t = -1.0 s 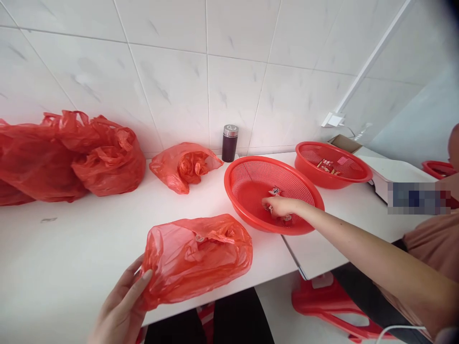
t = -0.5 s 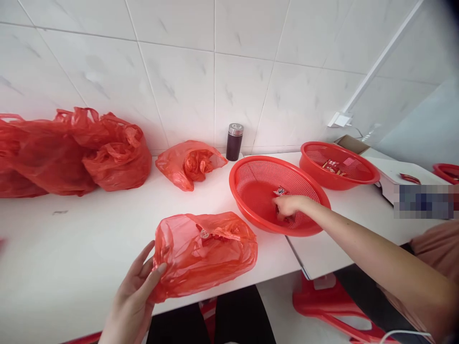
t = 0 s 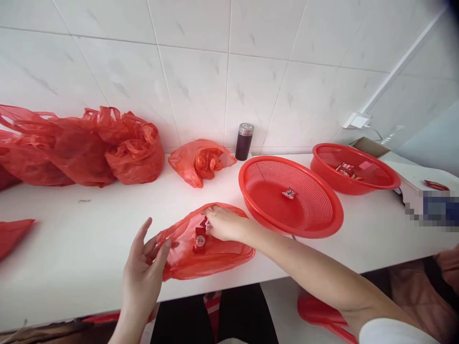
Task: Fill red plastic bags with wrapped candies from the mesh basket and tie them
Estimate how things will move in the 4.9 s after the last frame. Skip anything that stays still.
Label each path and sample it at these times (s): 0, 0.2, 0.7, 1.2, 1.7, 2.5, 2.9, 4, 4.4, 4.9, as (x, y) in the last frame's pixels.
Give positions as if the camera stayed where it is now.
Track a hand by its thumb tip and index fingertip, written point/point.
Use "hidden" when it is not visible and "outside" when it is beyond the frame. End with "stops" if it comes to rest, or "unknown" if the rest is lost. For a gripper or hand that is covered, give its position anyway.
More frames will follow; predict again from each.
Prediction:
red plastic bag: (202, 244) (204, 239) (206, 239) (199, 245) (199, 234) (186, 227) (173, 239) (191, 233) (190, 248) (181, 244)
small red wrapped candy: (290, 193) (290, 193) (285, 195) (208, 225) hidden hidden hidden hidden hidden hidden
left hand: (173, 238)/(150, 219) (166, 235)/(146, 220) (167, 245)/(157, 231) (166, 245)/(169, 243) (122, 209)/(126, 208) (115, 177)/(124, 179) (193, 205)/(195, 180) (186, 219)/(189, 224) (181, 210)/(193, 202) (150, 237)/(159, 244)
right hand: (206, 234)/(203, 222) (218, 216)/(212, 214) (283, 203)/(280, 196) (223, 239)/(203, 236) (256, 183)/(241, 169) (243, 161)/(225, 148) (168, 168)/(129, 166) (195, 190)/(185, 186) (191, 208)/(187, 212) (216, 196)/(227, 206)

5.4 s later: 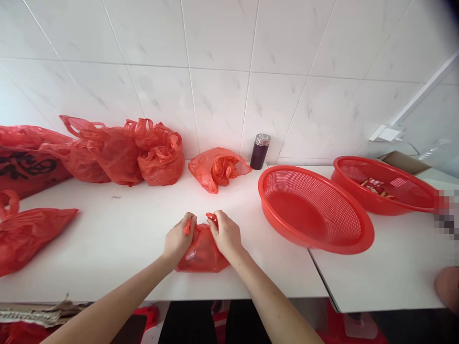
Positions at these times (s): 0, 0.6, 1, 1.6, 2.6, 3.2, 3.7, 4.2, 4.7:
red plastic bag: (202, 250) (208, 241) (201, 246) (204, 248) (207, 251) (203, 249) (92, 219) (58, 231) (52, 223)
left hand: (193, 219)/(195, 227) (196, 220)/(194, 229) (199, 214)/(197, 225) (203, 220)/(198, 229) (169, 221)/(165, 219) (202, 234)/(195, 239) (87, 211)/(89, 207) (30, 224)/outside (27, 223)/(16, 226)
right hand: (211, 220)/(212, 220) (222, 213)/(223, 216) (209, 230)/(219, 209) (215, 224)/(221, 216) (234, 209)/(238, 201) (230, 214)/(227, 214) (225, 216)/(225, 218) stops

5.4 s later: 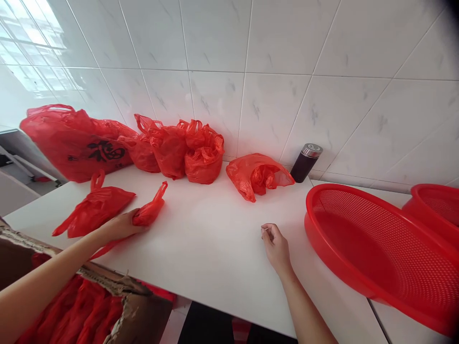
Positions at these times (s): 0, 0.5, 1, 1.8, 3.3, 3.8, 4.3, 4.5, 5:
red plastic bag: (143, 215) (128, 210) (210, 233) (221, 233) (167, 214) (210, 232) (213, 234) (212, 240) (135, 210)
left hand: (149, 223)/(140, 210) (136, 214)/(126, 215) (219, 237)/(219, 227) (223, 248)/(227, 242) (168, 218)/(172, 211) (179, 246)/(197, 230) (211, 241)/(207, 221) (203, 232)/(207, 232) (136, 204)/(136, 197)
right hand: (263, 230)/(263, 232) (263, 230)/(262, 232) (226, 228)/(222, 222) (226, 236)/(228, 227) (217, 243)/(218, 233) (233, 213)/(224, 217) (234, 208)/(226, 210) (233, 211)/(229, 213) (230, 221)/(228, 224)

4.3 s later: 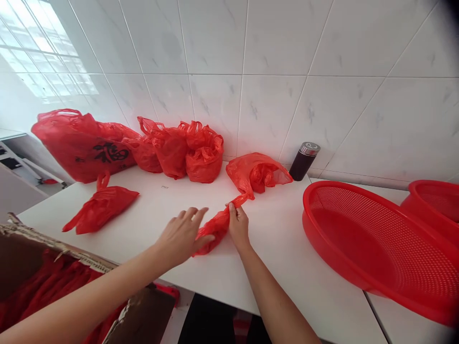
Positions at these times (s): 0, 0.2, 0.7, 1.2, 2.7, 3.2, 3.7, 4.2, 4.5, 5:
red plastic bag: (214, 230) (212, 236) (139, 208) (127, 212) hidden (131, 210) stops
red plastic bag: hidden hidden hidden hidden hidden hidden hidden (243, 219) (238, 222) (259, 224)
red mesh basket: (382, 248) (382, 248) (382, 248) (382, 248) (423, 231) outside stops
red mesh basket: (436, 208) (436, 208) (436, 208) (436, 208) hidden hidden (361, 239) (357, 233) stops
red bag stuffed with spare bags: (257, 174) (257, 174) (257, 174) (257, 174) (257, 174) (250, 176) (243, 177) (244, 194) (240, 193) (255, 185)
left hand: (211, 235)/(207, 217) (204, 228)/(207, 228) (140, 201)/(140, 195) (161, 200)/(158, 184) (349, 232)/(326, 220) unknown
right hand: (233, 205)/(225, 207) (232, 208)/(228, 210) (229, 217)/(227, 221) (228, 220)/(223, 221) unknown

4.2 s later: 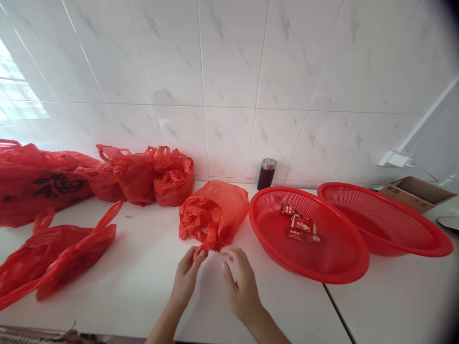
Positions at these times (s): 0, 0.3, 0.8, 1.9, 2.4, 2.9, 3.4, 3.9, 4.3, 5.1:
red plastic bag: (212, 239) (207, 243) (225, 242) (226, 273) (224, 260) (221, 250) (201, 264) (211, 283) (230, 299) (226, 288)
red bag stuffed with spare bags: (214, 213) (212, 212) (226, 202) (225, 200) (223, 196) stops
left hand: (203, 251)/(207, 254) (194, 268)/(196, 254) (214, 221)/(216, 212) (219, 211)/(213, 202) unknown
right hand: (224, 263)/(219, 252) (215, 219)/(219, 207) (233, 235)/(226, 232) (239, 241)/(244, 227) unknown

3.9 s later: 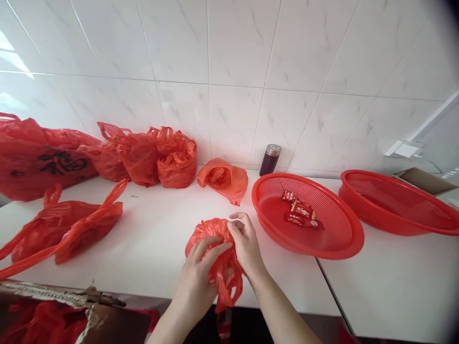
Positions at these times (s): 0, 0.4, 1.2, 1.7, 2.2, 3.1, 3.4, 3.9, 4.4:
red plastic bag: (215, 253) (233, 265) (228, 259) (220, 258) (223, 263) (238, 273) (235, 262) (226, 260) (224, 259)
red and gold snack packets: (300, 212) (300, 212) (300, 212) (300, 212) (300, 212) (298, 209) (281, 219) (239, 245) (248, 258)
left hand: (224, 265)/(230, 247) (196, 235)/(201, 234) (216, 254)/(222, 252) (183, 270)/(187, 246) (190, 263)/(192, 245) (205, 246)/(203, 235) (205, 240)/(203, 229) (205, 249)/(198, 234) (203, 245)/(194, 230)
right hand: (232, 221)/(232, 220) (252, 217)/(249, 213) (243, 281)/(230, 246) (241, 263)/(234, 234) (245, 256)/(242, 245) (300, 215)/(292, 208) unknown

